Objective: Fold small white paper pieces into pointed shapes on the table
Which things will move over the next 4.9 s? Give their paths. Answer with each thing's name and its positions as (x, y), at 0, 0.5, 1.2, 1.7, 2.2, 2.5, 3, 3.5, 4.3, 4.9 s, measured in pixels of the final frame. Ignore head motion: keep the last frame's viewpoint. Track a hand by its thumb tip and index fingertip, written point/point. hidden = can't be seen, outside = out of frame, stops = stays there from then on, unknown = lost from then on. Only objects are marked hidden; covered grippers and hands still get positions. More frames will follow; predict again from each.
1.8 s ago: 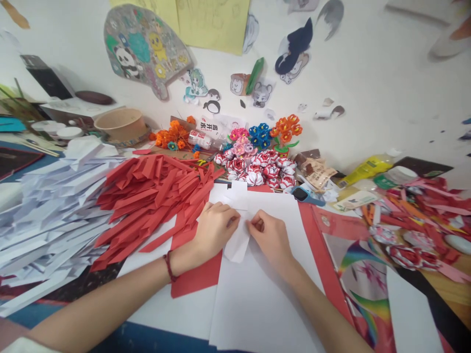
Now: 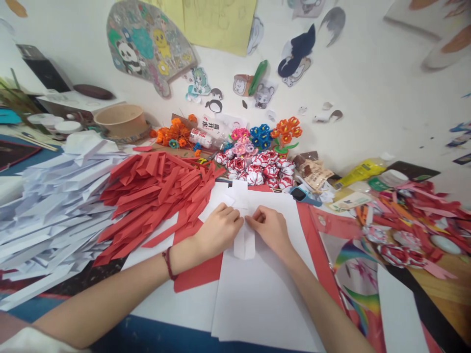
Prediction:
right hand: (248, 217)/(255, 224) (249, 217)/(255, 224) (249, 218)/(254, 223) (250, 221)/(252, 224) (255, 222)/(251, 218) (253, 222)/(250, 223) (253, 222)/(249, 224) (253, 222)/(251, 226) (253, 223)/(250, 224) (254, 223)/(247, 217)

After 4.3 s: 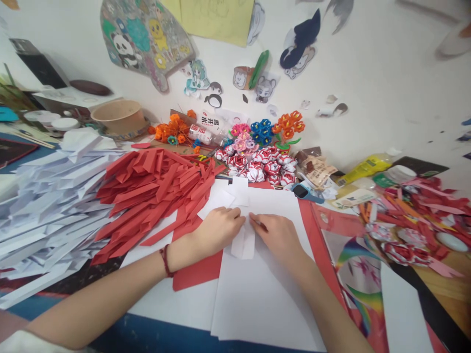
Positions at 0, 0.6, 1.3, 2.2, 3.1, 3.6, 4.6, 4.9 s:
left hand: (238, 224)/(238, 226) (236, 224)/(238, 225) (236, 226)/(238, 226) (237, 226)/(240, 225) (234, 226)/(230, 233) (234, 225)/(228, 232) (232, 227)/(234, 229) (232, 225)/(234, 228)
right hand: (254, 220)/(251, 221) (254, 221)/(247, 214) (253, 223)/(245, 217) (254, 225)/(246, 219) (255, 225)/(247, 220) (255, 225)/(248, 220) (254, 219)/(260, 221) (255, 217)/(256, 221)

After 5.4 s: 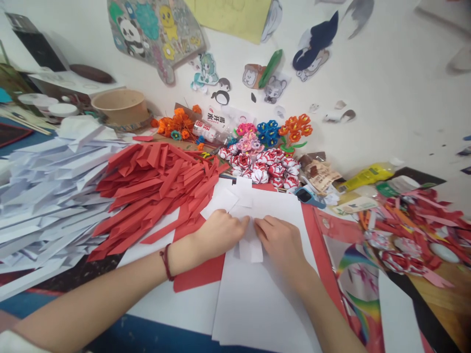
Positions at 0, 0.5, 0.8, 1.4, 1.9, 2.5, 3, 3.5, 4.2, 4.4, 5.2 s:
left hand: (236, 227)/(244, 222) (236, 228)/(244, 223) (236, 228)/(245, 223) (237, 228)/(246, 221) (237, 228)/(245, 222) (237, 228)/(246, 221) (236, 228)/(244, 222) (237, 227)/(245, 222) (237, 228)/(247, 221) (237, 228)/(246, 221) (235, 228)/(237, 230)
right hand: (260, 224)/(258, 230) (259, 224)/(255, 225) (258, 225)/(255, 227) (258, 226)/(253, 226) (262, 227)/(251, 226) (264, 229)/(253, 225) (263, 229)/(253, 225) (262, 229)/(253, 226) (262, 232)/(253, 225) (264, 233)/(254, 226) (270, 244)/(260, 241)

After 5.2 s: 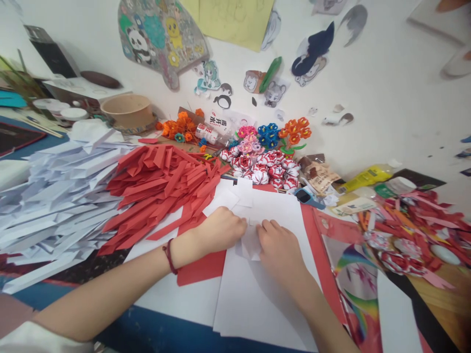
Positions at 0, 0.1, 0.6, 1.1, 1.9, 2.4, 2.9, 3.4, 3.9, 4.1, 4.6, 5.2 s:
small folded white paper piece: (251, 241) (252, 241) (252, 240) (247, 229) (247, 231) (246, 239) (245, 242) (247, 242) (241, 244) (241, 244) (247, 240) (248, 242)
left hand: (236, 226)/(238, 228) (237, 226)/(238, 229) (245, 218)/(240, 219) (248, 214)/(244, 212) (249, 212)/(243, 216) (242, 215)/(239, 220) (241, 220)/(238, 227) (241, 221)/(239, 227) (242, 217)/(242, 219) (243, 218)/(241, 220) (243, 217)/(241, 220) (247, 222)/(242, 227)
right hand: (270, 242)/(261, 239) (269, 240)/(261, 239) (262, 221)/(260, 224) (259, 215)/(264, 227) (257, 216)/(254, 221) (257, 223)/(261, 231) (253, 224)/(255, 228) (256, 224)/(254, 229) (255, 226)/(254, 236) (255, 225)/(255, 236) (257, 222)/(254, 227) (257, 224)/(255, 229)

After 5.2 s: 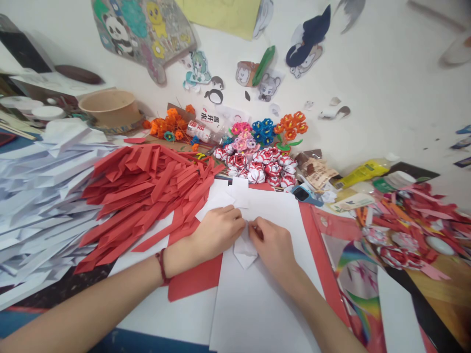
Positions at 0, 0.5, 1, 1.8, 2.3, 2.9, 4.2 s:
small folded white paper piece: (245, 247) (241, 246) (239, 247) (243, 250) (239, 254) (244, 255) (244, 259)
left hand: (243, 226)/(238, 231) (241, 220)/(240, 222) (240, 221)/(236, 225) (235, 229)/(234, 231) (235, 231)/(233, 235) (236, 231)/(235, 234) (238, 237)/(238, 239)
right hand: (254, 227)/(252, 232) (254, 227)/(253, 236) (253, 227)/(253, 234) (253, 231)/(251, 233) (253, 236)/(250, 236) (256, 236)/(253, 234) (252, 239)/(245, 240)

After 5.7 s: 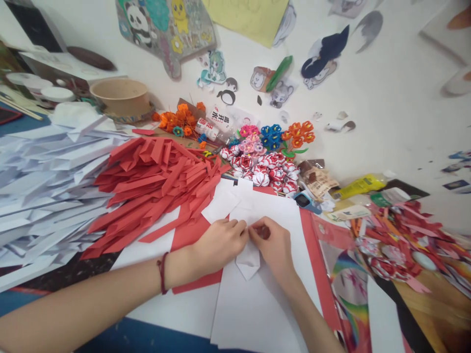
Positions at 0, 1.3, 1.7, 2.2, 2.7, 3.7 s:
right hand: (251, 228)/(253, 231) (257, 241)/(249, 237) (257, 243)/(248, 236) (260, 240)/(249, 236) stops

